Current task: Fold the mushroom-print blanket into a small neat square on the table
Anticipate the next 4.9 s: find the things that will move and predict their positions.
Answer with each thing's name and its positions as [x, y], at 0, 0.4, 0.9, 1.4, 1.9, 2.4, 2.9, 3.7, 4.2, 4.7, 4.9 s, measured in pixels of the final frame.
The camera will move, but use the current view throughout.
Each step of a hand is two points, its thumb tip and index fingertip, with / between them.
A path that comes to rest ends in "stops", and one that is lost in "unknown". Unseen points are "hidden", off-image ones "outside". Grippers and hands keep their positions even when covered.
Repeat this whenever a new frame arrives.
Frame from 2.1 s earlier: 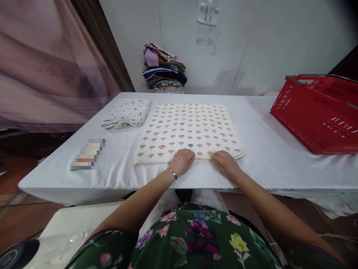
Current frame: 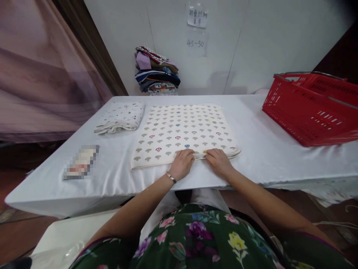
left hand: [193, 159]/[195, 160] [195, 161]/[196, 161] [196, 159]/[197, 159] [192, 163]/[193, 160] [189, 160]/[190, 157] [193, 163]/[194, 162] [195, 162]/[196, 163] [186, 163]/[187, 164] [152, 166]/[156, 167] [133, 170]/[138, 169] [133, 172]/[139, 169]

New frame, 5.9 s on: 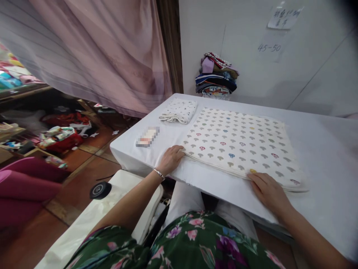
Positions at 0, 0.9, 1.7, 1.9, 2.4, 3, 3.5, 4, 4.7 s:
white mushroom-print blanket: [240, 138] [229, 135] [229, 140] [229, 139] [229, 133] [236, 121] stops
left hand: [181, 156]/[185, 156] [192, 127]/[189, 126] [203, 108]/[199, 112] [204, 108]/[200, 109] unknown
right hand: [252, 183]/[247, 176] [269, 160]/[262, 156] [272, 124]/[277, 127] [273, 122]/[276, 124] [273, 111]/[280, 110] [285, 147]/[285, 144] [241, 152]/[237, 151] [240, 151]/[237, 150] [238, 151]/[235, 150]

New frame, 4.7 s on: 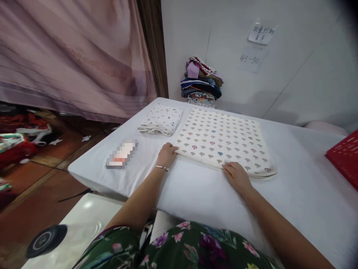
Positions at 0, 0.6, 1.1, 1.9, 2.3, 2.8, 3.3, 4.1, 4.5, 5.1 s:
left hand: [175, 152]/[178, 149] [173, 152]/[176, 151] [174, 152]/[177, 151] [173, 152]/[174, 149] [174, 151]/[173, 149] [173, 153]/[174, 150] [172, 152]/[175, 150] [182, 156]/[184, 155] stops
right hand: [225, 169]/[222, 167] [223, 167]/[220, 167] [224, 167]/[221, 167] [224, 170]/[219, 169] [222, 168]/[219, 170] [219, 172]/[217, 171] [209, 168]/[207, 167] [209, 163]/[207, 165] [208, 166]/[207, 168] [211, 163]/[207, 163]

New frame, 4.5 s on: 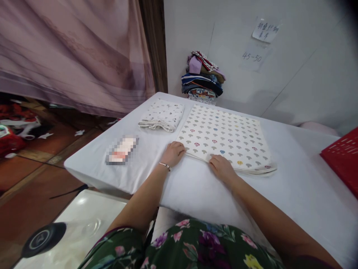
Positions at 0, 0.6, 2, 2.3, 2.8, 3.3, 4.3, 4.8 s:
left hand: [184, 151]/[186, 153] [185, 150]/[185, 151] [178, 151]/[185, 152] [187, 157]/[190, 155] [193, 157]/[193, 155] [190, 160]/[190, 161] stops

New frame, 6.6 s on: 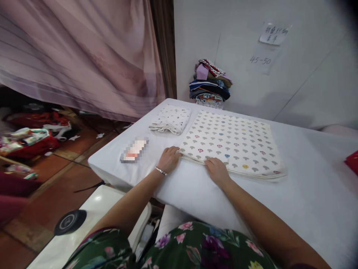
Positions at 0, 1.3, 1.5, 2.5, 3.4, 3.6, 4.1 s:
white mushroom-print blanket: [232, 140] [230, 140] [229, 140] [229, 140] [225, 139] stops
right hand: [207, 165]/[204, 163] [190, 159]/[188, 159] [188, 160]/[188, 160] [186, 164]/[187, 161] [190, 165]/[189, 159] [216, 172]/[214, 165] [297, 181]/[294, 178]

